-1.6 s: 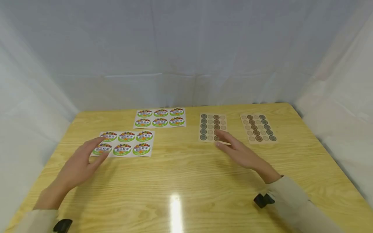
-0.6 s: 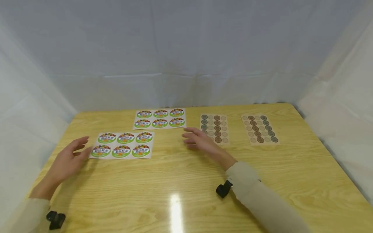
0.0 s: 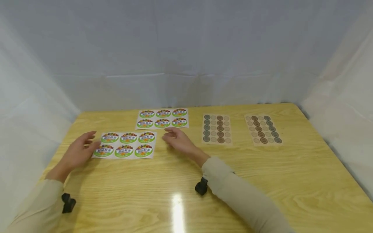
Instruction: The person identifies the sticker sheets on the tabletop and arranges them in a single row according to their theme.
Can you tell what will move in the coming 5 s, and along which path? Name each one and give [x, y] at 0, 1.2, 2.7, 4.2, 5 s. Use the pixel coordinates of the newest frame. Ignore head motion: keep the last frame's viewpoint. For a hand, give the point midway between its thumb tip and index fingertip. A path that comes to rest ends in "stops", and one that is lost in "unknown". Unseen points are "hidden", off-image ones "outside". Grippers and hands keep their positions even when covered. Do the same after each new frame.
white sheet of oval fruit stickers: [126, 144] [126, 145] [127, 145] [127, 146] [125, 156]
left hand: [97, 135] [101, 134] [106, 135] [107, 135] [101, 144]
right hand: [160, 132] [151, 134] [149, 138] [146, 136] [145, 141]

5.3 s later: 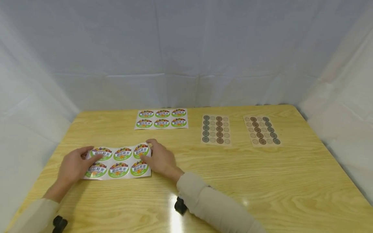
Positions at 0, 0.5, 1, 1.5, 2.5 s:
white sheet of oval fruit stickers: [120, 162] [109, 170] [104, 172] stops
left hand: [96, 150] [85, 157] [81, 159] [80, 159] [80, 156]
right hand: [140, 147] [130, 155] [127, 158] [128, 160] [128, 156]

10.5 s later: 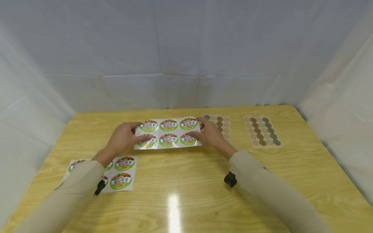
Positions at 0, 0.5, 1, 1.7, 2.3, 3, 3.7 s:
white sheet of oval fruit stickers: [168, 133] [171, 153] [172, 164] [171, 167] stops
left hand: [145, 131] [146, 148] [146, 159] [145, 164] [144, 164] [141, 161] [144, 153]
right hand: [188, 125] [190, 142] [188, 157] [190, 159] [191, 158] [192, 156] [208, 146]

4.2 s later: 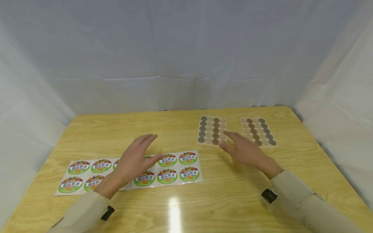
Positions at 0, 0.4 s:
left hand: [157, 145] [169, 138]

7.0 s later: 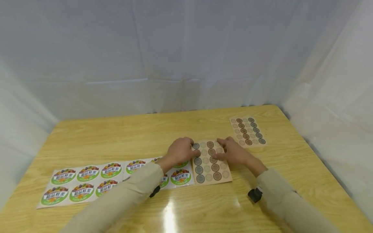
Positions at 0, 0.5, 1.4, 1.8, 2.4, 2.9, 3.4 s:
left hand: [192, 151] [190, 153] [191, 150] [191, 150] [190, 153] [191, 152] [192, 137]

